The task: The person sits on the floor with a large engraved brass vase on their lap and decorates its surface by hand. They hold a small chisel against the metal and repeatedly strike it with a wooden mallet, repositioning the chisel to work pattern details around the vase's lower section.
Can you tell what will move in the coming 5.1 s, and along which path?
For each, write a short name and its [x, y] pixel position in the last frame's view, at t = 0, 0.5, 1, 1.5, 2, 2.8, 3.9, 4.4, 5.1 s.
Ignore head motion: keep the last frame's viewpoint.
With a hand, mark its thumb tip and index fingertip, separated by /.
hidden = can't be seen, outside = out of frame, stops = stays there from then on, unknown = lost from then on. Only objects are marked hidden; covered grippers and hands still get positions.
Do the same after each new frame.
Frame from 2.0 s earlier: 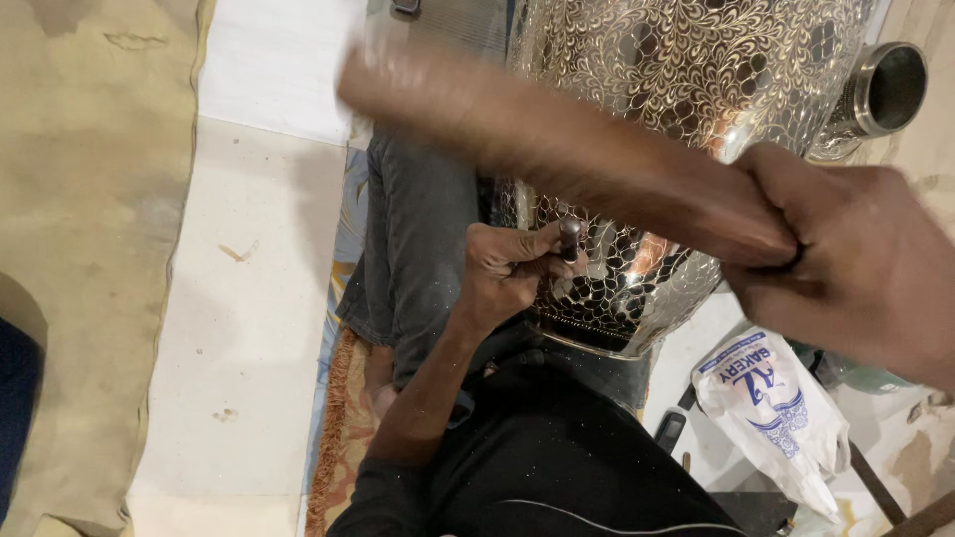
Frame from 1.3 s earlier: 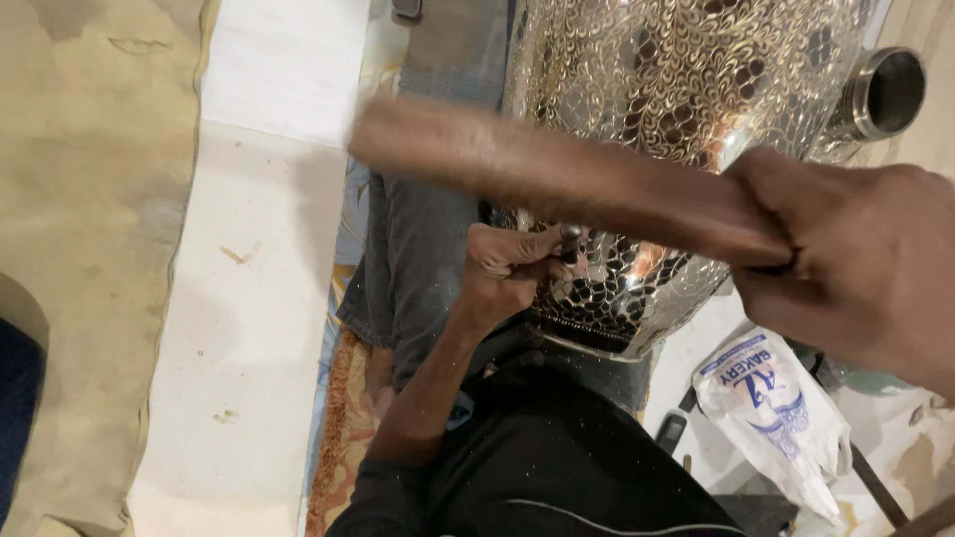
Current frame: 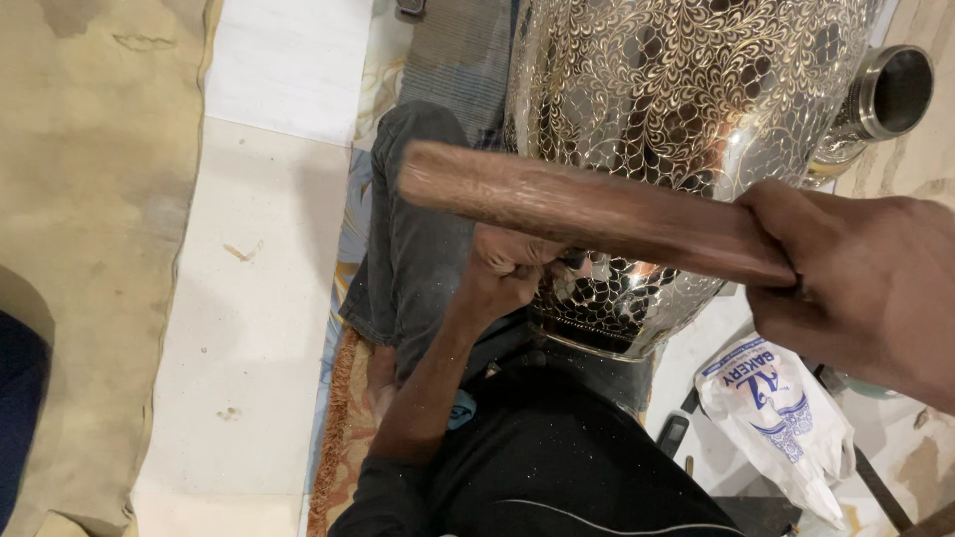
wooden mallet stick: [600, 212] [629, 186] [610, 167] [602, 171] [611, 207] [648, 104] [590, 152] [610, 196] [613, 202]
small metal chisel: [571, 258] [578, 239] [586, 240] [586, 244] [582, 254] [589, 236] [589, 240] [588, 247] [589, 249]
left hand: [545, 250]/[568, 267] [563, 238]/[583, 230] [564, 240]/[583, 227] [560, 243]/[584, 229] [558, 248]/[585, 243] [572, 241]/[586, 224] [561, 250]/[587, 222] [563, 244]/[592, 234] [558, 244]/[590, 231]
right hand: [752, 288]/[750, 250] [726, 308]/[733, 241] [753, 284]/[770, 244] [766, 293]/[771, 255] [769, 291]/[774, 254] [750, 276]/[774, 234] [770, 291]/[768, 249] [770, 277]/[769, 232] [778, 285]/[780, 243]

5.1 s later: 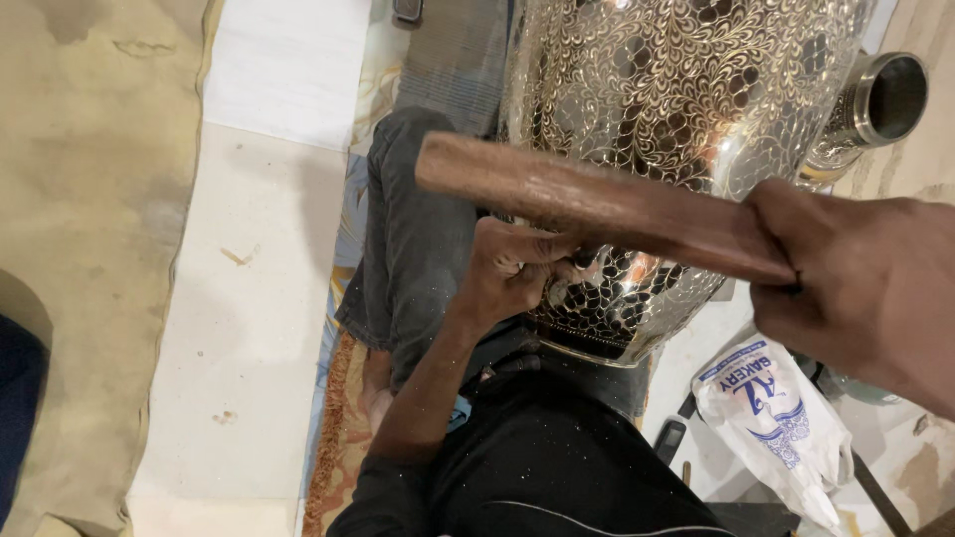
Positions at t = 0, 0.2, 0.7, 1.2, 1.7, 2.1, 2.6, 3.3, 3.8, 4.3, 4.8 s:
wooden mallet stick: [609, 207] [597, 178] [628, 129] [748, 101] [600, 224] [644, 136] [632, 201] [783, 208] [629, 205] [608, 211] [599, 213]
small metal chisel: [585, 254] [589, 250] [592, 247] [592, 247] [580, 264] [584, 254] [542, 221] [566, 250] [573, 245] [571, 249] [575, 254]
left hand: [554, 249]/[586, 236] [553, 255]/[586, 236] [558, 257]/[585, 238] [550, 262]/[582, 233] [555, 249]/[586, 248] [561, 253]/[584, 239] [549, 231]/[558, 209] [560, 256]/[581, 229] [536, 239]/[581, 219] [546, 239]/[584, 230] [553, 238]/[587, 242]
right hand: [774, 291]/[775, 249] [751, 292]/[766, 257] [748, 282]/[760, 263] [752, 291]/[763, 250] [754, 311]/[765, 275] [748, 286]/[769, 242] [755, 318]/[765, 278] [661, 340]/[684, 315] [731, 316]/[748, 275] [752, 315]/[762, 268] [739, 309]/[748, 258]

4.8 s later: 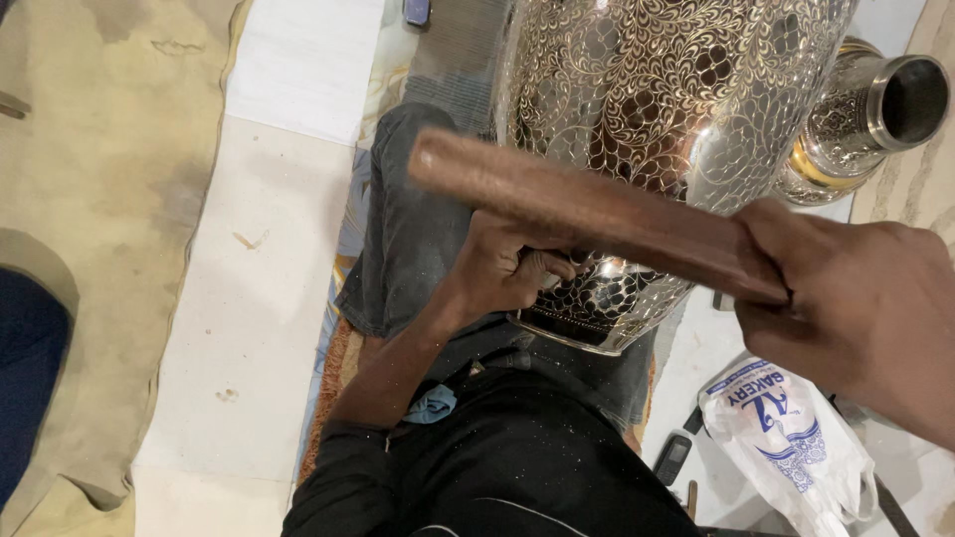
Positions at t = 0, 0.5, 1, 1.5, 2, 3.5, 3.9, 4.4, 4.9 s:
wooden mallet stick: [601, 213] [614, 166] [613, 220] [619, 186] [613, 165] [608, 171] [666, 110] [666, 105] [620, 150]
small metal chisel: [577, 255] [589, 240] [580, 258] [589, 246] [592, 238] [594, 242] [594, 237] stops
left hand: [556, 239]/[589, 243] [548, 253]/[587, 227] [567, 244]/[588, 255] [543, 241]/[585, 219] stops
right hand: [743, 315]/[753, 262] [734, 309]/[751, 257] [760, 322]/[762, 269] [751, 311]/[761, 255] [740, 310]/[742, 240] [734, 277]/[735, 211] [730, 266]/[755, 222] [739, 262]/[776, 232] [742, 295]/[767, 252]

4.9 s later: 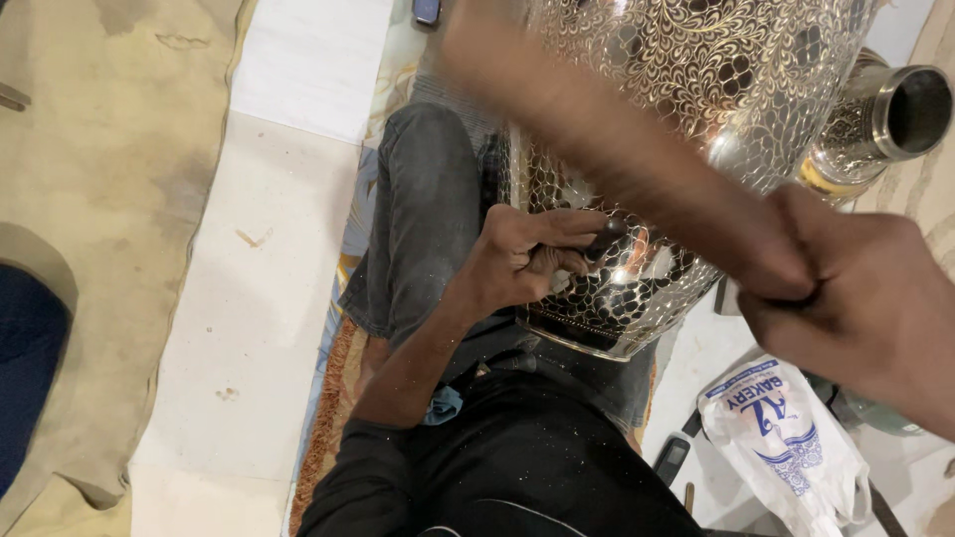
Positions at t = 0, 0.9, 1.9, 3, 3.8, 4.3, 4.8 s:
wooden mallet stick: [627, 154] [687, 145] [644, 188] [655, 174] [652, 169] [662, 168] [656, 147]
small metal chisel: [604, 239] [615, 237] [608, 238] [613, 228] [623, 233] [617, 222] [624, 222]
left hand: [552, 244]/[595, 222] [563, 227]/[610, 216] [554, 246]/[605, 221] [564, 218]/[615, 205] [565, 226]/[624, 213] [579, 217]/[620, 203] [583, 220]/[615, 215]
right hand: [745, 301]/[772, 258] [722, 303]/[751, 248] [779, 314]/[785, 260] [783, 300]/[798, 259] [756, 291]/[773, 246] [785, 291]/[793, 257] [799, 286]/[806, 250]

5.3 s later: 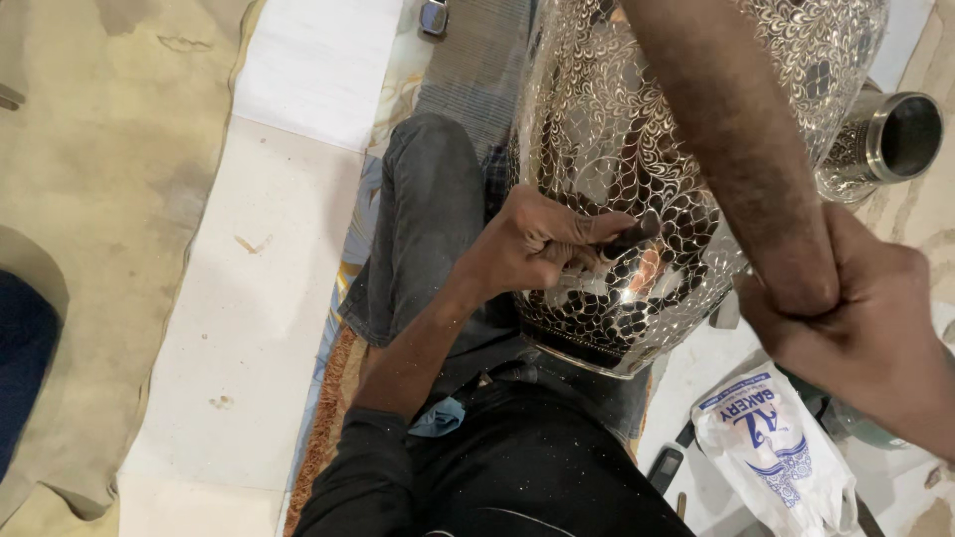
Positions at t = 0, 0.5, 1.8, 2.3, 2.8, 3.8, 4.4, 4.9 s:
wooden mallet stick: [739, 127] [680, 198] [697, 220] [688, 216] [750, 165] [895, 144] [800, 322] [638, 317]
small metal chisel: [630, 237] [634, 243] [639, 251] [635, 252] [653, 247] [645, 240] [369, 183] [367, 170]
large engraved brass vase: [680, 143] [680, 143] [680, 143] [680, 143] [680, 143] [680, 143] [652, 156] [614, 161]
left hand: [573, 239]/[618, 224] [588, 232]/[643, 219] [580, 252]/[646, 233] [587, 240]/[655, 227] [584, 244]/[653, 228] [583, 246]/[641, 242] [397, 186]/[358, 142] [412, 187]/[393, 149]
right hand: [745, 286]/[781, 248] [778, 325]/[797, 277] [770, 340]/[798, 308] [762, 339]/[788, 306] [767, 333]/[779, 300] [764, 310]/[785, 295] [705, 324]/[702, 335] [584, 325]/[592, 317]

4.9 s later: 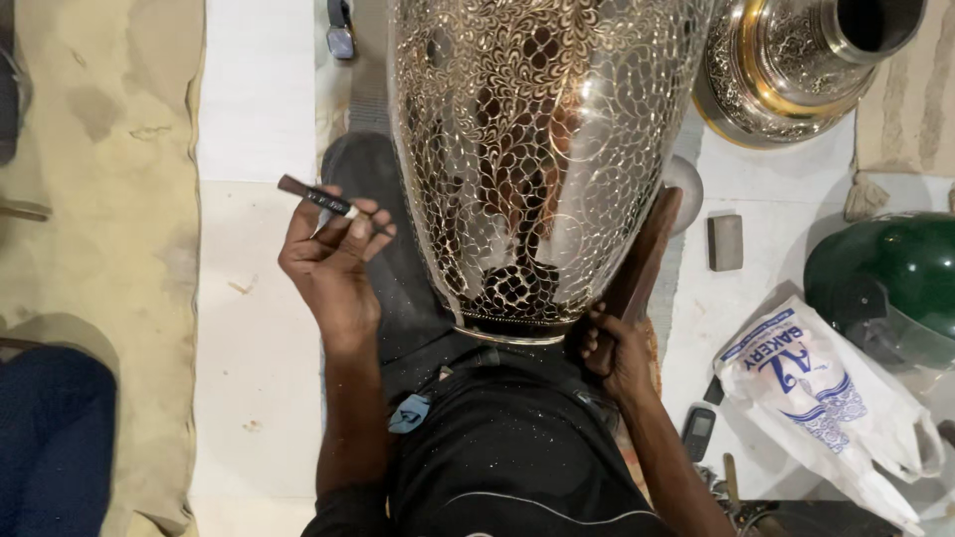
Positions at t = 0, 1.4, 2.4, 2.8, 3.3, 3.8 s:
wooden mallet stick: [637, 276] [578, 230] [518, 237] [468, 213] [503, 161] [529, 234]
small metal chisel: [319, 198] [525, 274] [480, 309] [480, 314] [498, 269] [466, 297]
large engraved brass vase: [540, 127] [560, 113] stops
left hand: [364, 204]/[340, 173] [507, 267]/[532, 234] [483, 284]/[491, 266] [495, 281]/[497, 279] [475, 266]/[508, 216] [464, 285]/[478, 247]
right hand: [582, 295]/[591, 286] [612, 312]/[627, 278] [691, 323]/[708, 268] [677, 330]/[700, 278] [675, 319]/[680, 261] [667, 321]/[689, 276]

